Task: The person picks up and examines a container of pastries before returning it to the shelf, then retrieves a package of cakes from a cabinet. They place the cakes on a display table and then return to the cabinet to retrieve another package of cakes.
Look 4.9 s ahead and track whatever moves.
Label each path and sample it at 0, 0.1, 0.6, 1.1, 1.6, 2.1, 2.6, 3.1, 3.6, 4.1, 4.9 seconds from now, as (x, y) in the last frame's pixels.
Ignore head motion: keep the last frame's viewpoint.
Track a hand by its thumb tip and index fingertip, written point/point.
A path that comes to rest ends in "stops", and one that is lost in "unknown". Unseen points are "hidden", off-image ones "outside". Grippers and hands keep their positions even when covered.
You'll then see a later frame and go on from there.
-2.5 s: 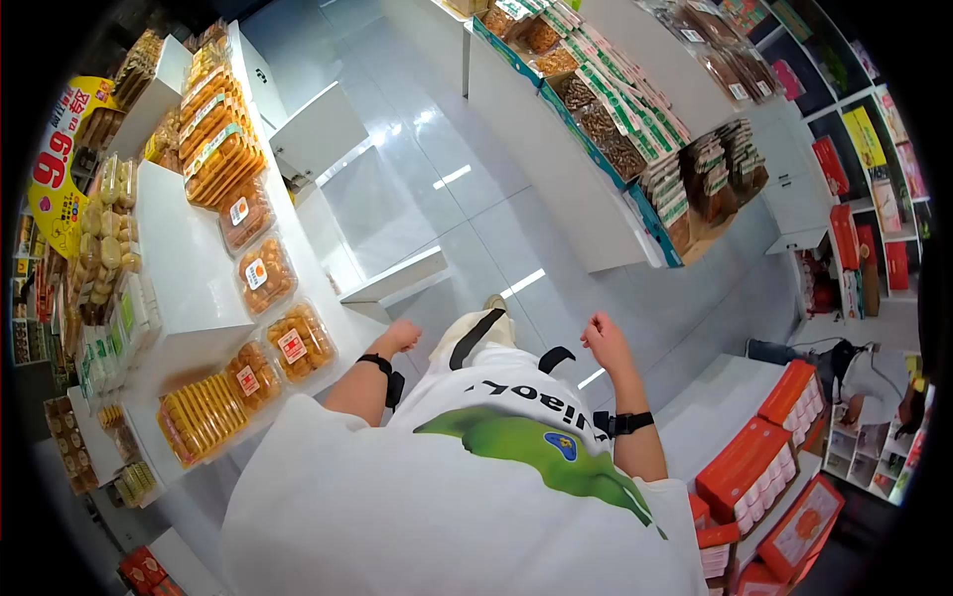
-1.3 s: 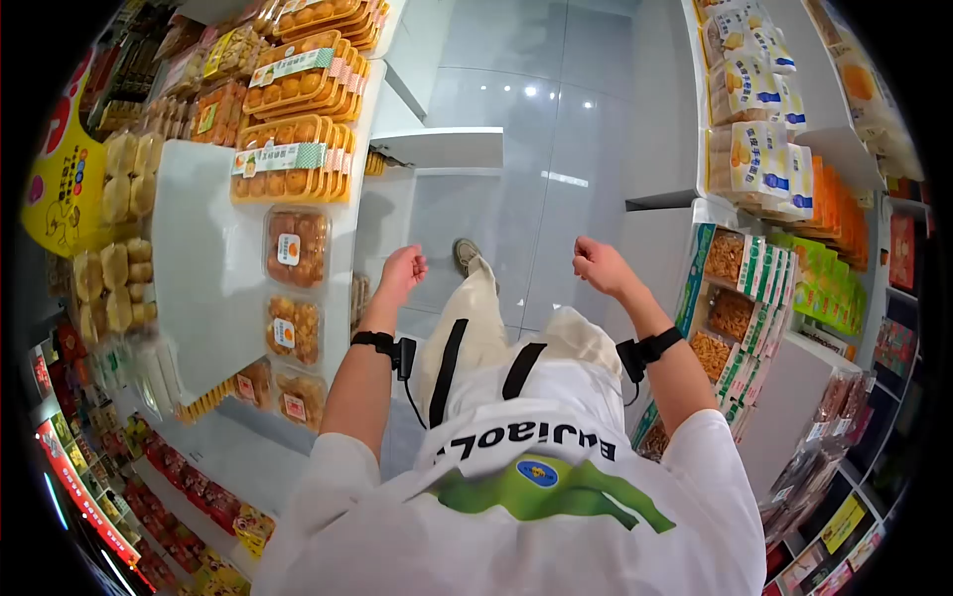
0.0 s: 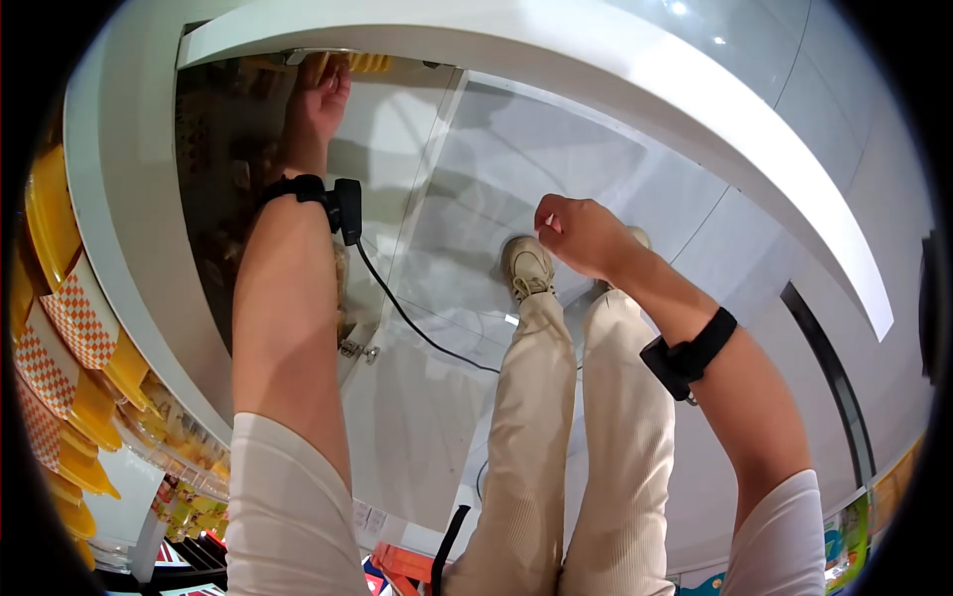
yellow cake tray with purple label: (325, 61) (321, 65) (286, 163) (411, 561) hidden hidden outside outside outside (216, 552) (115, 447)
left hand: (321, 62)/(321, 50) (310, 65)/(318, 56) (291, 211)/(302, 192) (384, 501)/(390, 461) outside outside outside outside outside (228, 544)/(226, 538) (133, 448)/(120, 427)
right hand: (550, 231)/(549, 227) (559, 234)/(556, 231) (597, 275)/(591, 268) (628, 468)/(578, 411) unknown

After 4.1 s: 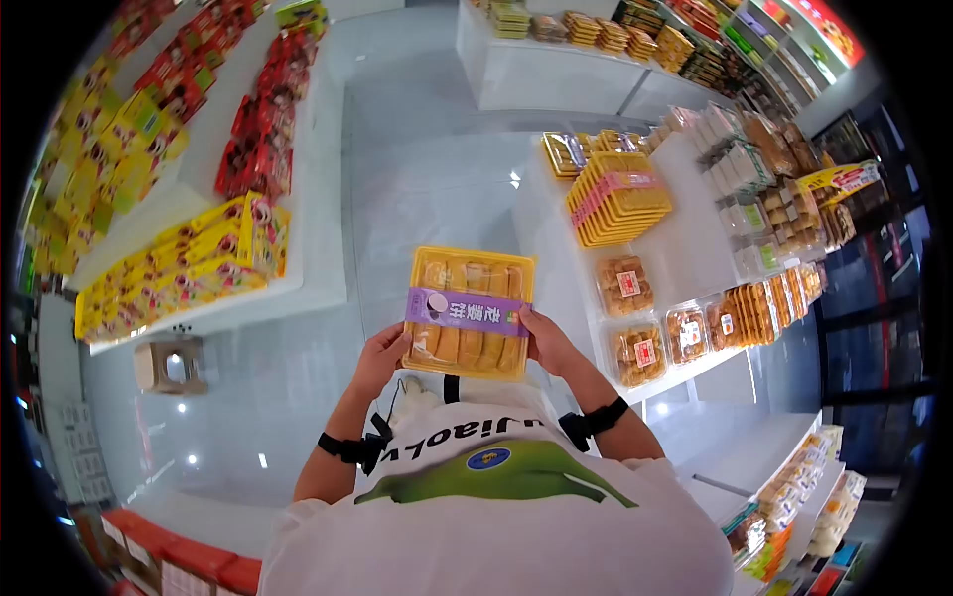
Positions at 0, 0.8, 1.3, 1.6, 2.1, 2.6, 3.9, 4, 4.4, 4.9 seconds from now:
yellow cake tray with purple label: (468, 313) (531, 104) (583, 130) (588, 138) (589, 138) (583, 142) (586, 150) (586, 150) (586, 150) hidden
left hand: (408, 331)/(418, 322) (489, 121)/(494, 101) (549, 124)/(567, 120) (560, 132)/(577, 127) (553, 133)/(570, 128) (547, 137)/(550, 134) (514, 184)/(513, 182) (520, 203)/(518, 201) (553, 319)/(549, 315) (610, 463)/(608, 458)
right hand: (523, 302)/(501, 309) (551, 129)/(543, 134) (584, 157)/(584, 169) (585, 170)/(588, 184) (587, 164)/(594, 181) (555, 166)/(577, 179) (413, 268)/(419, 281) (414, 284)/(421, 296) (419, 401)/(418, 404) (507, 543)/(497, 541)

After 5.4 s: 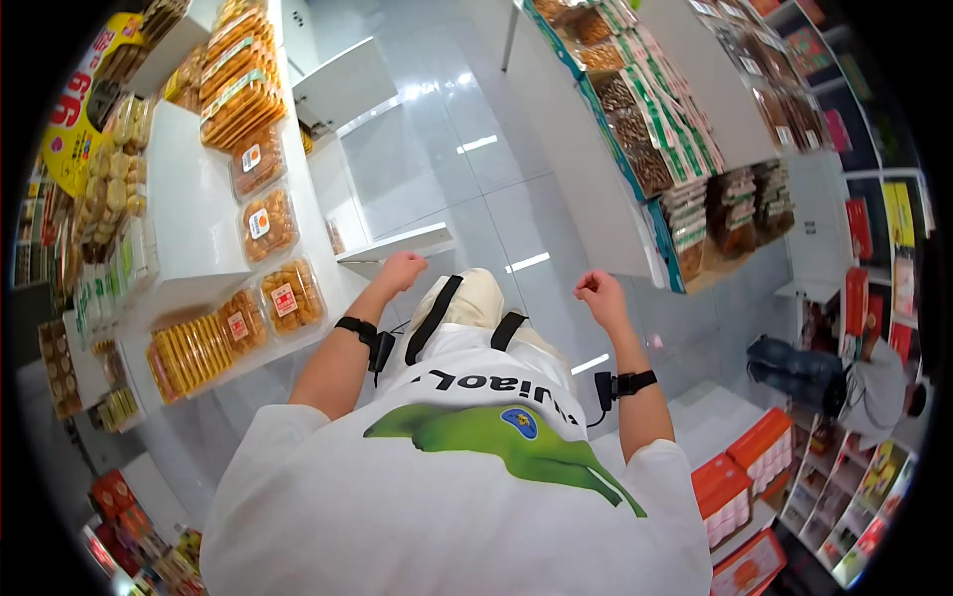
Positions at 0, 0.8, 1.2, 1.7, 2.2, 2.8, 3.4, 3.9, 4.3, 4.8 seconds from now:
yellow cake tray with purple label: hidden hidden hidden hidden hidden (321, 155) (358, 57) (330, 36) (355, 74) (506, 256)
left hand: (424, 261)/(420, 265) (377, 101)/(376, 108) (348, 95)/(351, 100) (304, 139)/(309, 148) (292, 134)/(292, 134) (321, 163)/(321, 165) (334, 85)/(331, 88) (309, 65)/(308, 77) (372, 79)/(367, 94) (546, 272)/(530, 274)
right hand: (579, 287)/(582, 285) (448, 27)/(451, 30) (388, 52)/(389, 53) (392, 100)/(393, 101) (383, 109)/(384, 110) (393, 99)/(394, 102) (366, 33)/(369, 46) (340, 11)/(330, 29) (348, 45)/(339, 70) (441, 250)/(456, 255)

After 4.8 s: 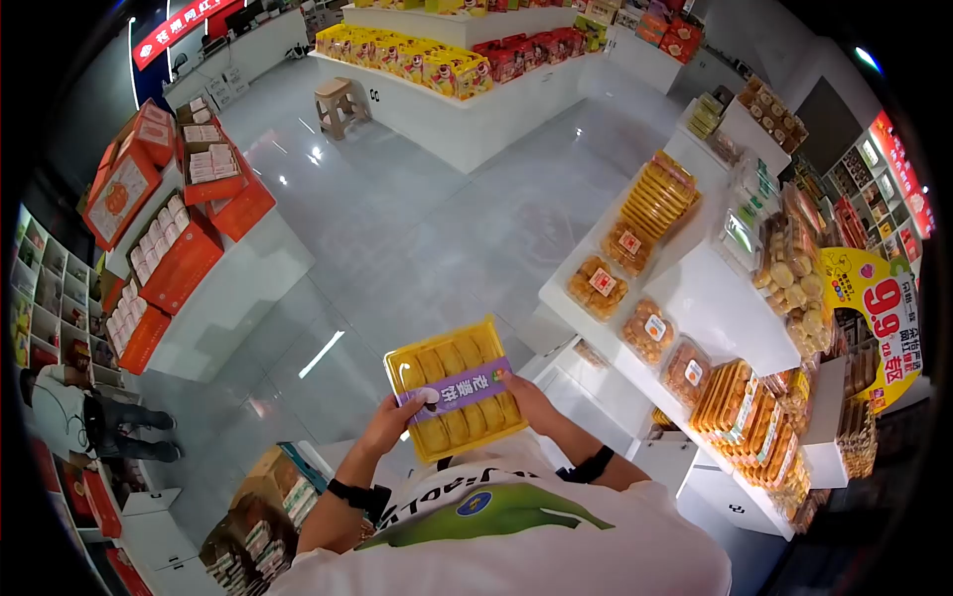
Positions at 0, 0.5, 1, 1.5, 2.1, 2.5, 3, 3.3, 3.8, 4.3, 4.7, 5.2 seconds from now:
yellow cake tray with purple label: (457, 392) (402, 259) (463, 134) (529, 92) (621, 82) (662, 103) (690, 134) (708, 156) (711, 206) (709, 214) stops
left hand: (423, 392)/(432, 388) (364, 259)/(378, 264) (435, 132)/(441, 139) (511, 84)/(515, 90) (601, 74)/(603, 81) (655, 95)/(654, 104) (688, 128)/(685, 133) (707, 149)/(703, 153) (710, 198)/(706, 200) (705, 203)/(701, 203) (713, 208)/(722, 227) (713, 212)/(718, 227)
right hand: (507, 371)/(492, 377) (442, 245)/(438, 258) (495, 138)/(488, 148) (549, 105)/(542, 110) (635, 91)/(629, 94) (669, 111)/(665, 115) (689, 140)/(685, 146) (707, 161)/(701, 170) (706, 214)/(700, 221) (704, 223)/(701, 229) (677, 220)/(673, 226) (682, 202)/(678, 208)

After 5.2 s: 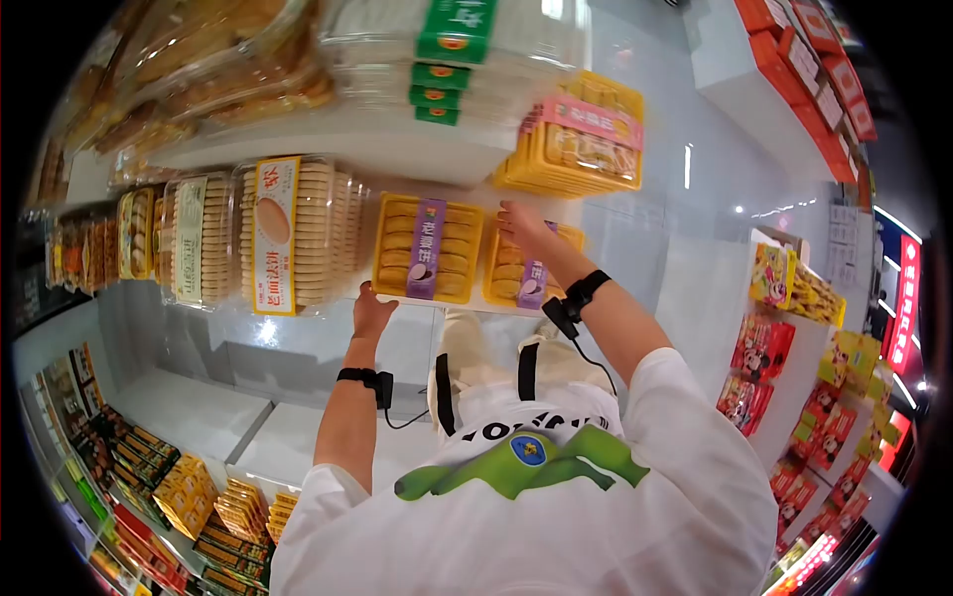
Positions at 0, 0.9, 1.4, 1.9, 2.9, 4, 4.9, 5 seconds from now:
left hand: (398, 300)/(372, 280) (629, 323)/(619, 318) (654, 201)/(652, 204) (655, 96)/(652, 98) outside outside (328, 68)/(326, 71) (328, 76)/(325, 78)
right hand: (503, 202)/(495, 202) (729, 329)/(725, 329) (761, 231)/(754, 235) (752, 100)/(748, 102) outside outside outside/(366, 1) outside/(366, 0)

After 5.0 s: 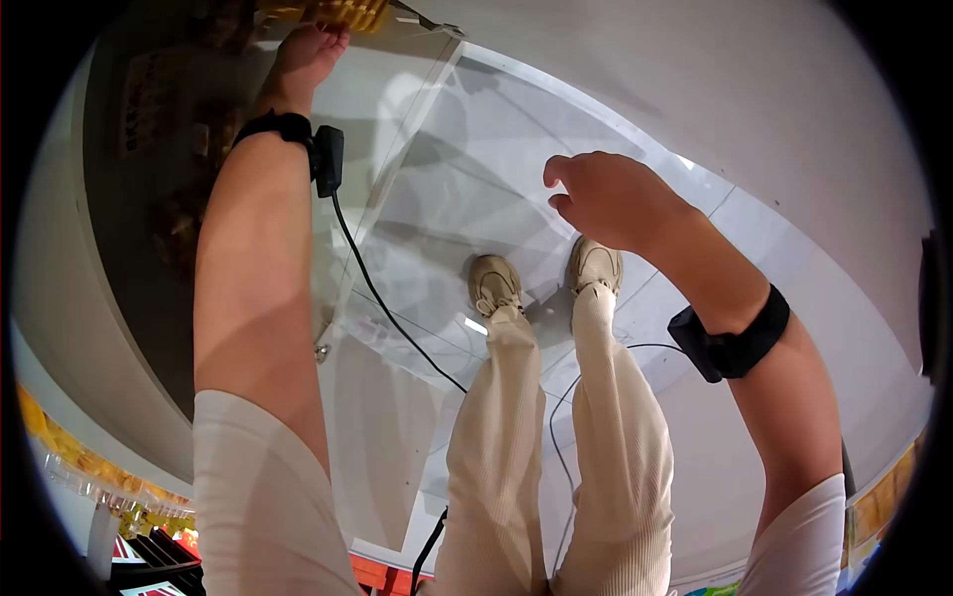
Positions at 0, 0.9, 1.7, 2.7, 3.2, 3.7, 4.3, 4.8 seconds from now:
yellow cake tray with purple label: (307, 12) (261, 74) outside outside outside outside (233, 594) (154, 533)
left hand: (314, 12)/(322, 3) (265, 119)/(275, 98) outside outside outside outside (229, 591)/(222, 581) (150, 527)/(146, 517)
right hand: (566, 195)/(566, 182) (613, 248)/(604, 237) outside unknown

